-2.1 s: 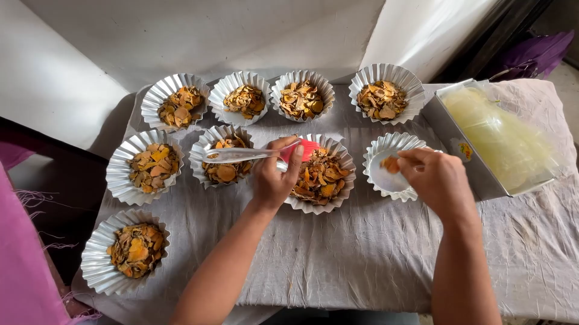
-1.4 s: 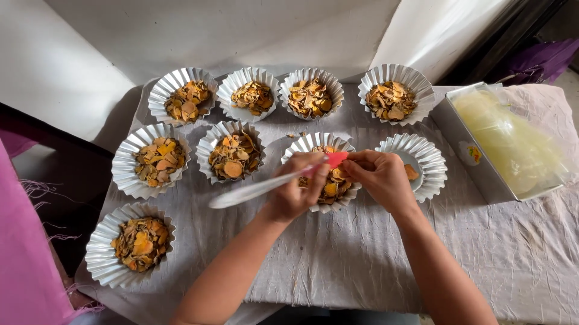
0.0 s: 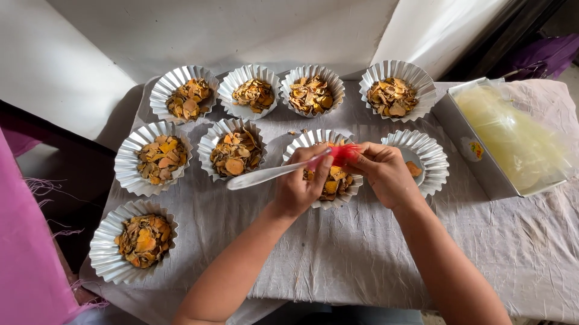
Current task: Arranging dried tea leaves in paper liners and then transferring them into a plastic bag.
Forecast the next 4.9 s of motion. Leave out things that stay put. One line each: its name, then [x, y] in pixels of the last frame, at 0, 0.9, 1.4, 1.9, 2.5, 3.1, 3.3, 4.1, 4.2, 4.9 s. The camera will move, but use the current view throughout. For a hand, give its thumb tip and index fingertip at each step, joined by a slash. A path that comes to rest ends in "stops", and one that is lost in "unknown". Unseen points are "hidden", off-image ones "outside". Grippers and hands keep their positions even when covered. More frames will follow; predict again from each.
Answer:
red silicone brush with clear handle: [291, 168] [281, 165] [273, 147] [282, 153] [278, 153] [273, 148] [274, 171] [261, 151] [264, 154] [292, 175]
left hand: [334, 161]/[330, 149] [323, 153]/[317, 140] [315, 145]/[310, 135] [325, 149]/[319, 139] [325, 153]/[320, 143] [317, 144]/[309, 135] [323, 161]/[322, 151] [307, 143]/[302, 134] [310, 144]/[305, 135] [332, 166]/[331, 153]
right hand: [347, 151]/[349, 158] [338, 177]/[348, 178] [406, 159]/[409, 157] [336, 171]/[343, 170] [377, 157]/[380, 140] [332, 186]/[336, 182] [342, 164]/[342, 161] [349, 166]/[347, 159] [323, 174]/[320, 173] [352, 158]/[353, 154]

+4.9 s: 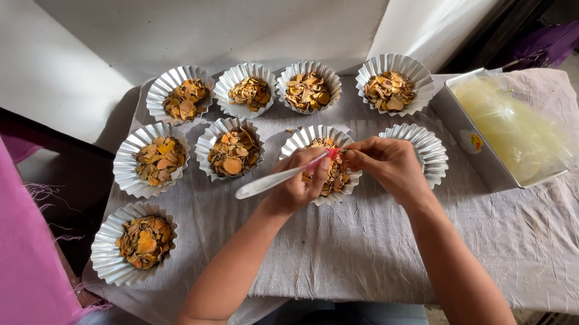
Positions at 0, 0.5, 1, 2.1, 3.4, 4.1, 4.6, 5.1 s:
red silicone brush with clear handle: [289, 174] [262, 159] [279, 146] [268, 169] [266, 156] [257, 146] stops
left hand: [328, 163]/[326, 151] [306, 145]/[301, 135] [314, 150]/[311, 143] [321, 161]/[318, 154] [312, 149]/[307, 142] [301, 143]/[296, 132] [301, 138]/[295, 129] [305, 144]/[302, 135]
right hand: [347, 155]/[348, 150] [339, 162]/[335, 159] [332, 146]/[330, 151] [336, 163]/[336, 161] [328, 151]/[326, 149] [385, 154]/[390, 138] [309, 169]/[312, 169] [326, 145]/[329, 146]

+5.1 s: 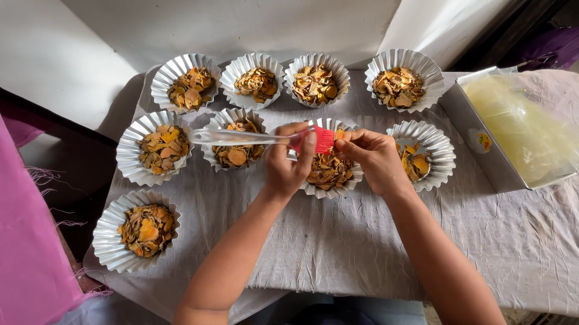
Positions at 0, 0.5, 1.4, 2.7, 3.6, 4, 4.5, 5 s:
red silicone brush with clear handle: [263, 138] [261, 133] [273, 141] [268, 138] [272, 128] [273, 123] [270, 139] [267, 128]
right hand: [334, 141]/[338, 142] [417, 158]/[420, 143] [339, 147]/[337, 142] [339, 159]/[336, 153] [329, 179]/[337, 166] [337, 169]/[340, 167] [348, 136]/[350, 136] [417, 143]/[416, 136]

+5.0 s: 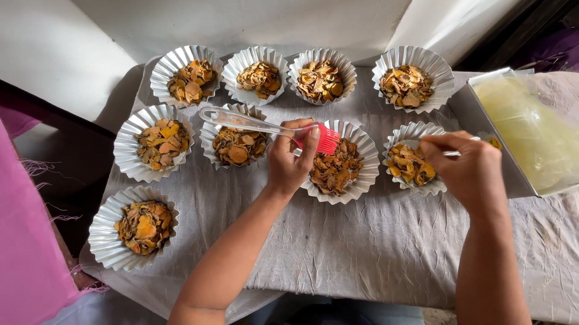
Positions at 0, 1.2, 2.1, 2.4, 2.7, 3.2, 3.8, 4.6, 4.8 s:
red silicone brush with clear handle: [270, 127] [272, 130] [273, 129] [274, 140] [277, 144] [267, 133] [270, 132] [278, 134] [268, 136]
left hand: [315, 136]/[312, 125] [315, 134]/[313, 128] [318, 134]/[313, 126] [324, 143]/[322, 133] [326, 146]/[322, 136] [314, 138]/[310, 125] [317, 135]/[311, 126] [321, 139]/[318, 132] [317, 139]/[314, 129]
right hand: [424, 146]/[423, 139] [348, 152]/[351, 149] [328, 167]/[332, 167] [339, 144]/[339, 146] [351, 137]/[348, 135] [403, 151]/[405, 137] [337, 164]/[334, 160] [340, 145]/[339, 142] [344, 143]/[345, 140]

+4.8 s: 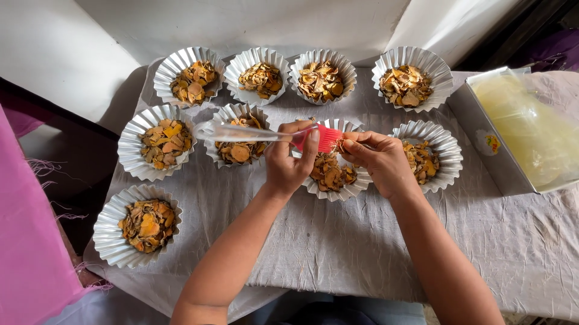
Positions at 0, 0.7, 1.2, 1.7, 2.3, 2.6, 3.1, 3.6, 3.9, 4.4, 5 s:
red silicone brush with clear handle: [270, 135] [269, 125] [274, 125] [264, 119] [263, 121] [263, 129] [272, 124] [259, 126] [267, 128] [269, 135] [271, 130]
left hand: [318, 138]/[315, 129] [314, 130]/[310, 124] [318, 132]/[312, 124] [309, 129]/[306, 120] [308, 126]/[303, 120] [314, 130]/[309, 123] [314, 134]/[310, 122] [307, 126]/[301, 118] [315, 131]/[311, 124] [316, 139]/[312, 127] [319, 135]/[313, 126]
right hand: [345, 142]/[345, 139] [377, 157]/[376, 138] [331, 172]/[335, 165] [411, 150]/[411, 140] [324, 162]/[326, 157] [337, 158]/[337, 152] [417, 151]/[414, 141] [323, 171]/[313, 155] [339, 160]/[335, 157] [401, 152]/[398, 138] [337, 179]/[340, 166]

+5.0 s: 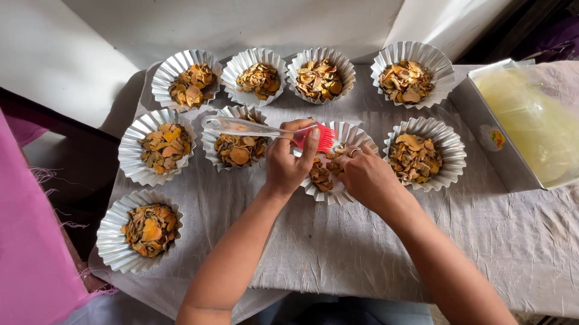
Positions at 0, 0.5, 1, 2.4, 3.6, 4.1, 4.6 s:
red silicone brush with clear handle: [269, 131] [280, 132] [273, 126] [269, 125] [256, 129] [258, 125] [328, 143]
left hand: [317, 134]/[311, 126] [322, 138]/[319, 132] [318, 131]/[313, 125] [317, 131]/[311, 124] [304, 125]/[299, 119] [306, 130]/[303, 122] [358, 161]/[352, 160]
right hand: [338, 177]/[341, 165] [356, 150]/[356, 144] [353, 162]/[366, 142] [377, 161]/[380, 143] [327, 163]/[328, 161] [391, 146]/[384, 132] [387, 155]/[384, 149]

